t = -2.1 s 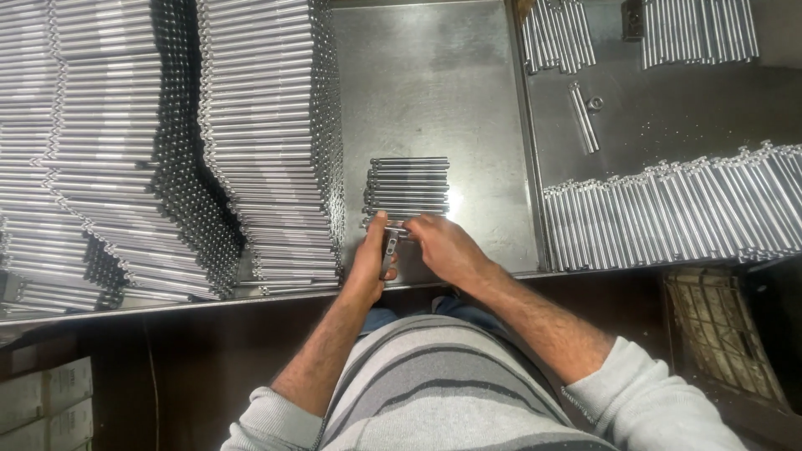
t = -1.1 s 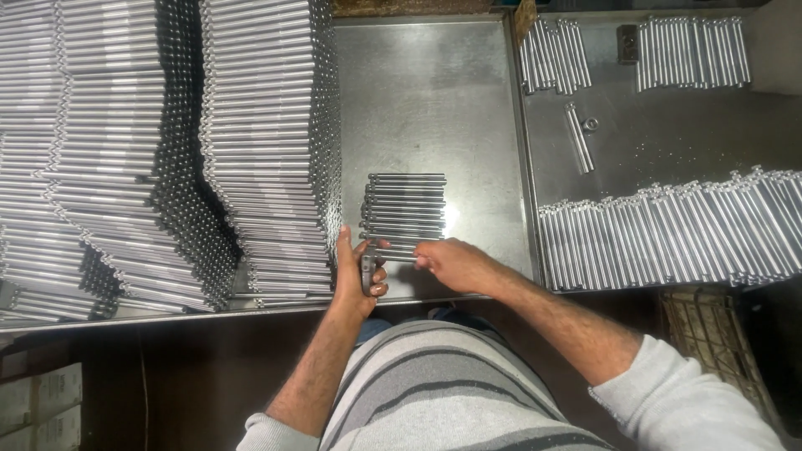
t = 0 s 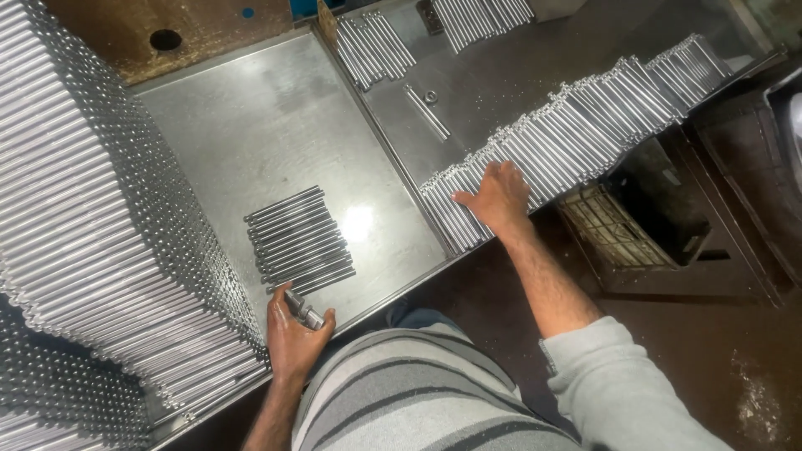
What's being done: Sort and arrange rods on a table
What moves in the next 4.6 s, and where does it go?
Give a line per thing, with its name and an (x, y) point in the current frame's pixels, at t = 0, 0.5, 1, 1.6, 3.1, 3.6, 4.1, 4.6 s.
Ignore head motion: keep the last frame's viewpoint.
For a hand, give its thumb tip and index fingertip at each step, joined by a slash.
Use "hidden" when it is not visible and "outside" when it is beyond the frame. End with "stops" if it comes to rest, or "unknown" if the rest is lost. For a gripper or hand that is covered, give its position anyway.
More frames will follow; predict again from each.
small metal gauge with holes: (302, 309) (302, 313) (301, 310) (299, 309) (247, 321) (307, 318) (301, 310) (282, 334)
bunch of steel rods: (501, 182) (497, 183) (477, 188) (505, 168) (328, 262) (422, 105) (313, 272) (313, 284)
single steel rod: hidden hidden hidden hidden (301, 287) (412, 109) (420, 117) (420, 117)
left hand: (329, 310)/(286, 282) (326, 317)/(284, 287) (324, 317)/(282, 286) (328, 314)/(283, 285) (209, 307)/(252, 289) (276, 286)/(315, 282) (283, 288)/(302, 297) (252, 306)/(287, 303)
right hand: (452, 193)/(495, 159) (455, 191)/(492, 169) (454, 202)/(473, 194) (493, 165)/(506, 159) (337, 277)/(334, 277) (420, 131)/(418, 124) (320, 292)/(329, 296) (332, 295)/(336, 295)

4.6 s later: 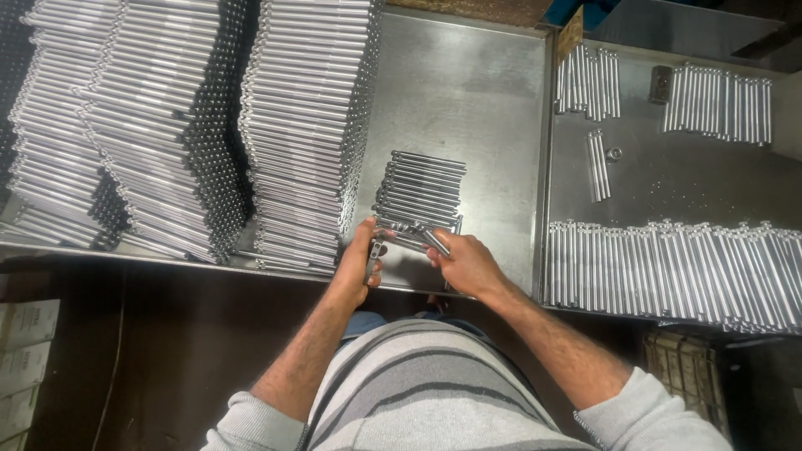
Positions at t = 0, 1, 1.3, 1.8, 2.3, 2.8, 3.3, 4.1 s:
bunch of steel rods: (420, 237) (398, 237) (402, 219) (398, 238) (405, 238) (421, 188) (399, 225) (404, 231)
left hand: (370, 219)/(390, 237) (355, 208)/(382, 236) (334, 221)/(376, 245) (350, 213)/(382, 236) (347, 216)/(382, 237) (376, 254)/(375, 235) (404, 251)/(390, 223) (397, 258)/(389, 225)
right hand: (429, 256)/(431, 259) (411, 251)/(403, 243) (419, 235)/(420, 232) (394, 254)/(392, 254) (402, 261)/(407, 265) (440, 206)/(437, 198) (399, 240)/(396, 231) (414, 241)/(408, 242)

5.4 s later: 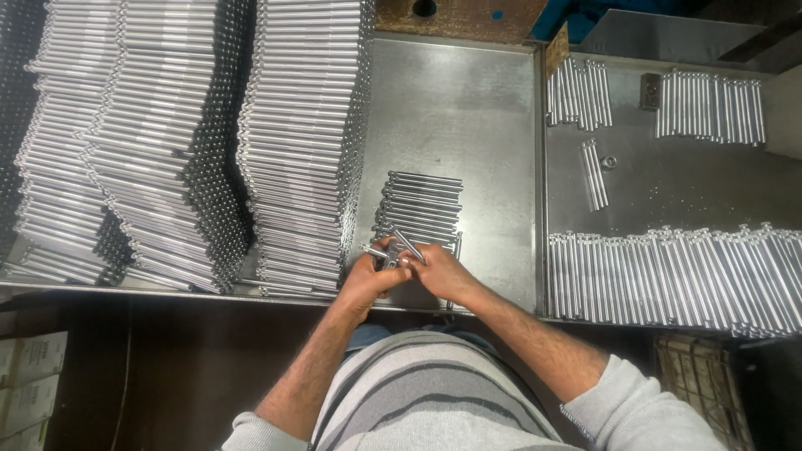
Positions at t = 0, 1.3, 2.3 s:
small metal gauge with holes: (390, 259) (372, 260) (382, 265)
bunch of steel rods: (405, 248) (418, 199) (401, 257)
left hand: (411, 274)/(393, 242) (393, 271)/(383, 242) (406, 277)/(398, 243)
right hand: (405, 259)/(403, 271) (428, 209)/(429, 201) (417, 262)/(416, 271)

